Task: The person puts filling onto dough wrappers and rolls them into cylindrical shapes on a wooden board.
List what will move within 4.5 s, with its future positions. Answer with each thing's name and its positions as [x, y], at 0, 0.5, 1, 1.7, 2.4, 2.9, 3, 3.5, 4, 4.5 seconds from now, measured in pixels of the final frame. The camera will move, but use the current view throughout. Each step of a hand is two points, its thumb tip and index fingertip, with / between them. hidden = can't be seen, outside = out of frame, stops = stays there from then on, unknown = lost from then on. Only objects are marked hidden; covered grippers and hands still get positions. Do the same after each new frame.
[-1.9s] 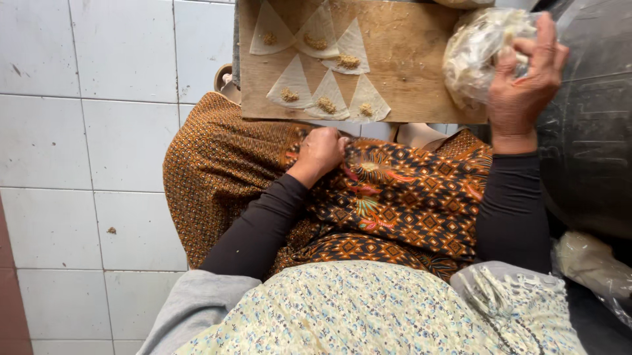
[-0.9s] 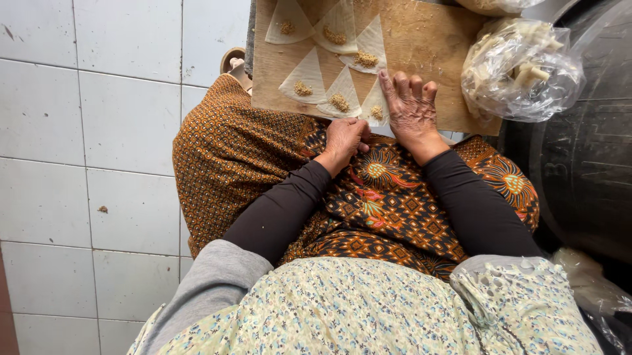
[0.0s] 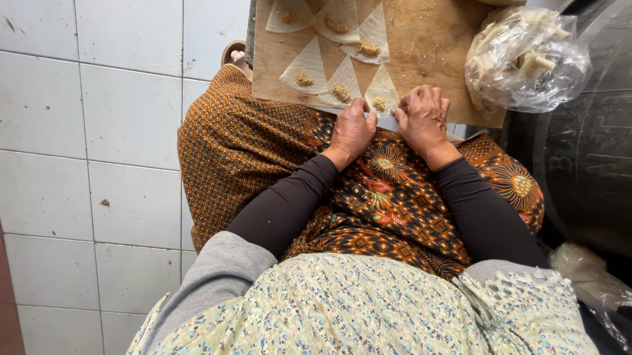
triangular dough wrapper with filling: [381, 97] [381, 97] [382, 95] [382, 89] [383, 89] [382, 89] [383, 87] [383, 89] [385, 84] [389, 75]
left hand: [373, 112]/[365, 108] [375, 105]/[369, 106] [375, 108]/[372, 104] [373, 106]/[377, 106] [370, 111]/[372, 107] [372, 101]/[374, 99] [369, 106]/[374, 103] [370, 99]/[373, 96] [376, 107]/[381, 77] [380, 80]/[382, 68]
right hand: [394, 113]/[403, 107] [399, 106]/[398, 100] [397, 109]/[392, 101] [391, 112]/[389, 105] [389, 115]/[389, 104] [389, 103]/[391, 98] [391, 105]/[386, 99] [395, 105]/[386, 86] [387, 109]/[398, 76] [389, 91]/[396, 67]

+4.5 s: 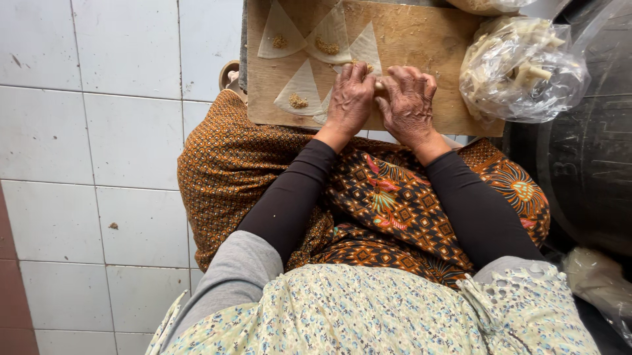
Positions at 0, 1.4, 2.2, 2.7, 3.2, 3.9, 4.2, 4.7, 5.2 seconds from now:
triangular dough wrapper with filling: [325, 107] [353, 98] [350, 98] [349, 95] [351, 95] [352, 97] [352, 100] [354, 104] [351, 99]
left hand: [370, 91]/[372, 80] [344, 94]/[343, 90] [345, 96]/[350, 86] [342, 95]/[349, 84] [352, 105]/[348, 102] [350, 108]/[346, 105] [344, 99]/[343, 98] [347, 112]/[347, 108] [356, 115]/[355, 106]
right hand: [380, 102]/[384, 78] [367, 115]/[371, 115] [367, 103]/[363, 100] [356, 119]/[353, 110] [360, 100]/[363, 98] [359, 107]/[359, 105] [358, 108]/[364, 105] [362, 112]/[362, 109] [363, 112]/[361, 104]

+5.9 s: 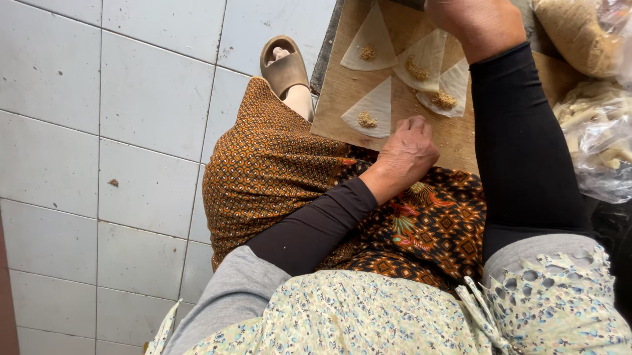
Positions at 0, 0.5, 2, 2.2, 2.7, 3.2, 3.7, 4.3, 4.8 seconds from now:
triangular dough wrapper with filling: [422, 128] [421, 124] [421, 133] [421, 126] [419, 118] [468, 131] [541, 141] outside outside
left hand: [421, 149]/[414, 144] [417, 155]/[412, 146] [413, 131]/[410, 126] [414, 132]/[412, 125] [408, 127]/[409, 115] [434, 129]/[430, 124] [391, 63]/[395, 47] [399, 61]/[395, 46] [414, 44]/[419, 43]

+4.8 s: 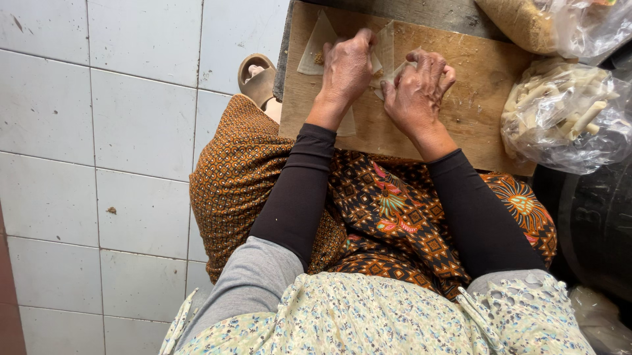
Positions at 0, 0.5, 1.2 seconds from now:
left hand: [368, 44]/[373, 42] [366, 54]/[371, 41] [366, 60]/[372, 54]
right hand: [390, 83]/[403, 77] [388, 72]/[392, 73] [377, 87]/[376, 73]

